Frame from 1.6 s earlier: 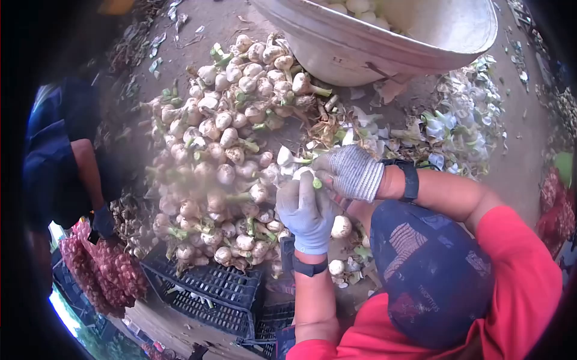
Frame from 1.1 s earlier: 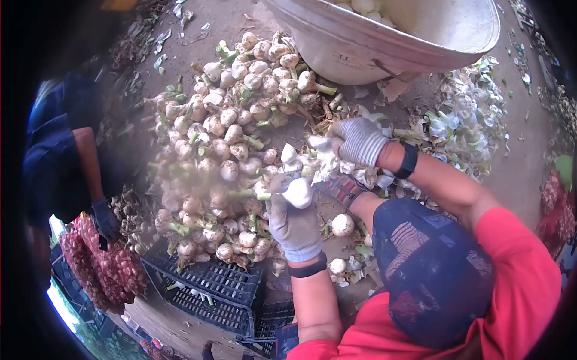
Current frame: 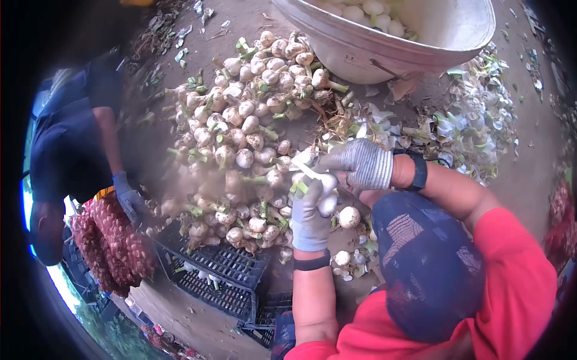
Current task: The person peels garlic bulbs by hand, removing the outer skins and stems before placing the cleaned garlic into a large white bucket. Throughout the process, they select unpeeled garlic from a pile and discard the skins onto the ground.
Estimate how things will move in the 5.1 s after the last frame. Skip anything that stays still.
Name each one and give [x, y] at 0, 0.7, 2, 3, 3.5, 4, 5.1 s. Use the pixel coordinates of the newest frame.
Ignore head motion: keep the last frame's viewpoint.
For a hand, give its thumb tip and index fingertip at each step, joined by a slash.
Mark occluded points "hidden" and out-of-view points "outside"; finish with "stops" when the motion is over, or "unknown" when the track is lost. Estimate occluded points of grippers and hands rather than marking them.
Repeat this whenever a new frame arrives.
garlic bulb: hidden [278, 180] [288, 195] [198, 250] hidden hidden hidden
garlic bulb: hidden hidden hidden hidden hidden [315, 166] [312, 179]
left hand: [316, 182]/[313, 168] [280, 210]/[267, 202] [270, 193]/[266, 180] [187, 270]/[188, 247] [252, 199]/[243, 168] [333, 183]/[304, 152] [316, 183]/[295, 156]
right hand: [337, 171]/[317, 160] [289, 190]/[279, 181] [312, 186]/[305, 190] [370, 154]/[358, 133] [324, 180]/[311, 168] [313, 164]/[328, 166] [328, 168]/[330, 173]

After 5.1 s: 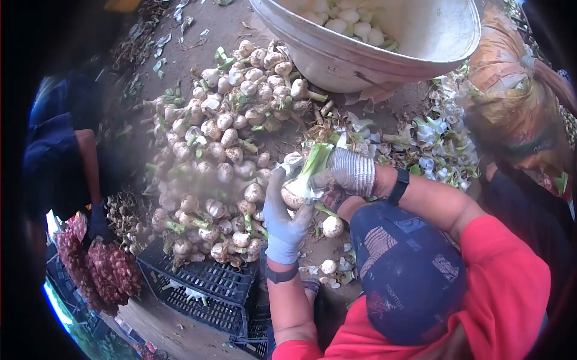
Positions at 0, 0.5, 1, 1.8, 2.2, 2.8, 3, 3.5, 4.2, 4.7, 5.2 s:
garlic bulb: [296, 193] [291, 204] [248, 220] [294, 192] [181, 300] hidden hidden hidden hidden hidden hidden
garlic bulb: hidden hidden [279, 146] [279, 146] [281, 142] [293, 190] [297, 198] [287, 183] [282, 195] [332, 214] [249, 199]
left hand: [299, 198]/[277, 170] [291, 195]/[285, 186] [230, 214]/[240, 203] [269, 193]/[281, 187] [181, 299]/[172, 295] [309, 192]/[274, 173] [307, 196]/[289, 181] [284, 197]/[278, 181] [259, 204]/[267, 194] [327, 229]/[326, 224] [230, 219]/[231, 200]
right hand: [312, 181]/[313, 186] [316, 208]/[314, 200] [401, 199]/[375, 197] [336, 185]/[316, 161] [289, 155]/[274, 132] [299, 165]/[304, 172] [300, 177]/[308, 184] [318, 187]/[313, 191] [321, 194]/[298, 168] [323, 177]/[320, 169] [373, 161]/[354, 139]

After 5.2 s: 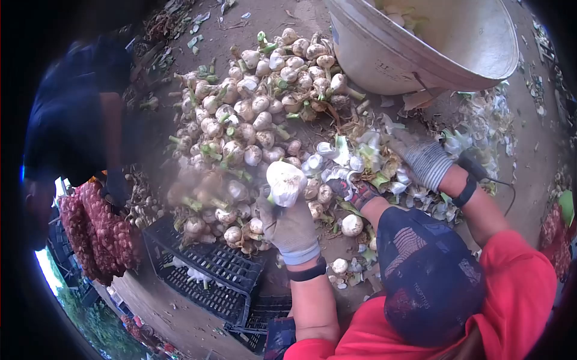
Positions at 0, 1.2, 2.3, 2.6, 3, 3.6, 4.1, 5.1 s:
garlic bulb: [285, 182] [317, 181] hidden hidden hidden hidden hidden hidden
garlic bulb: [339, 84] [339, 84] [339, 84] [337, 85] [328, 106] [309, 150] [314, 154] [332, 183]
left hand: [260, 201]/[263, 181] [327, 189]/[317, 182] [377, 201]/[368, 187] [316, 149]/[293, 138] [285, 191]/[287, 180] [296, 155]/[309, 148] [302, 164]/[310, 149] [340, 191]/[320, 171]
right hand: [407, 164]/[391, 139] [338, 184]/[335, 178] [358, 191]/[347, 160] [330, 100]/[344, 65] [339, 127]/[339, 99] [328, 162]/[314, 149] [345, 179]/[332, 171] [343, 171]/[341, 177]

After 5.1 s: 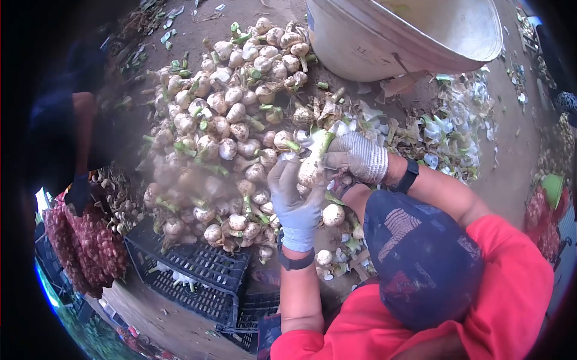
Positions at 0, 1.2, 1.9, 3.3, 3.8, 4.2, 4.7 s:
garlic bulb: [310, 172] [327, 172] [282, 174] hidden hidden hidden hidden
garlic bulb: [303, 116] [303, 116] [303, 116] [312, 159] [313, 173] [307, 188] [322, 168]
left hand: [319, 180]/[297, 161] [312, 184]/[303, 165] [254, 183]/[261, 160] [318, 172]/[304, 144] [322, 183]/[301, 151] [314, 185]/[311, 159] [307, 179]/[313, 156]
right hand: [322, 160]/[319, 166] [345, 171]/[343, 182] [377, 161]/[366, 121] [317, 150]/[327, 157] [317, 158]/[324, 166] [335, 177]/[332, 181] [347, 169]/[333, 170]

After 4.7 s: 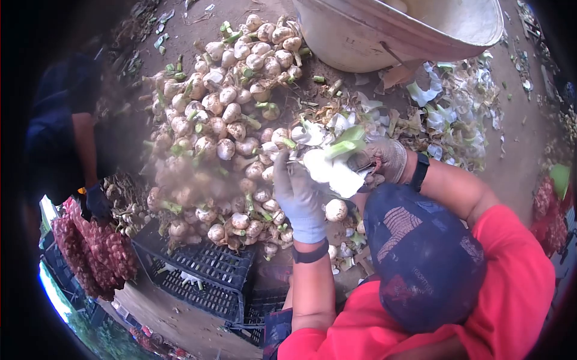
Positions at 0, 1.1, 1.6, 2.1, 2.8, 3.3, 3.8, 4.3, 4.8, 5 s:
garlic bulb: [318, 165] [324, 175] [271, 165] [281, 161] [298, 163] [303, 139] outside hidden hidden hidden
garlic bulb: [280, 138] [280, 138] [280, 138] [280, 138] [280, 138] [280, 138] [280, 138] [290, 145] [288, 168] [294, 177]
left hand: [299, 179]/[307, 155] [312, 182]/[307, 170] [251, 189]/[250, 172] [260, 182]/[263, 170] [294, 178]/[291, 172] [283, 158]/[280, 151] [399, 89]/outside [280, 174]/[258, 159] [302, 177]/[271, 153] [303, 184]/[279, 159]
right hand: [342, 166]/[328, 167] [332, 155]/[327, 149] [379, 159]/[351, 133] [338, 134]/[334, 129] [324, 161]/[321, 154] [334, 148]/[321, 129] [310, 121]/[301, 113] [301, 142]/[287, 131] [295, 157]/[297, 162] [299, 165]/[293, 160]

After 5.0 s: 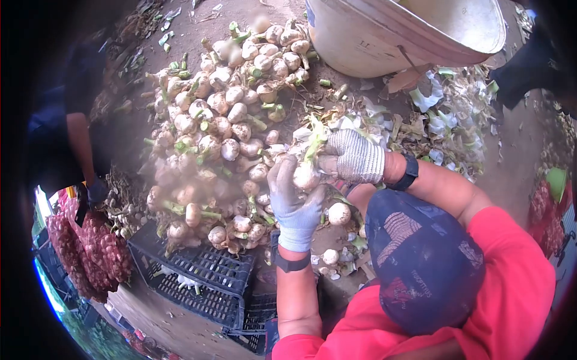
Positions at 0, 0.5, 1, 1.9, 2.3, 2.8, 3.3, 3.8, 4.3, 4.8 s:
garlic bulb: [305, 176] [313, 179] [315, 177] [321, 192] [299, 181] [373, 8] [321, 76] stops
garlic bulb: hidden hidden hidden hidden hidden hidden [302, 167] [317, 170] [321, 169] [322, 175]
left hand: [313, 184]/[292, 158] [292, 180]/[310, 164] [293, 166]/[294, 158] [305, 200]/[304, 188] [276, 181]/[284, 165] [322, 162]/[223, 58] [312, 176]/[292, 154] [323, 174]/[305, 147] [328, 173]/[308, 148] [294, 166]/[316, 154]
right hand: [312, 164]/[305, 159] [337, 170]/[333, 178] [336, 177]/[329, 164] [347, 159]/[343, 156] [359, 157]/[339, 133] [300, 126]/[282, 104] [311, 145]/[299, 138] [337, 144]/[325, 144] [330, 152]/[336, 163] [337, 159]/[334, 163]

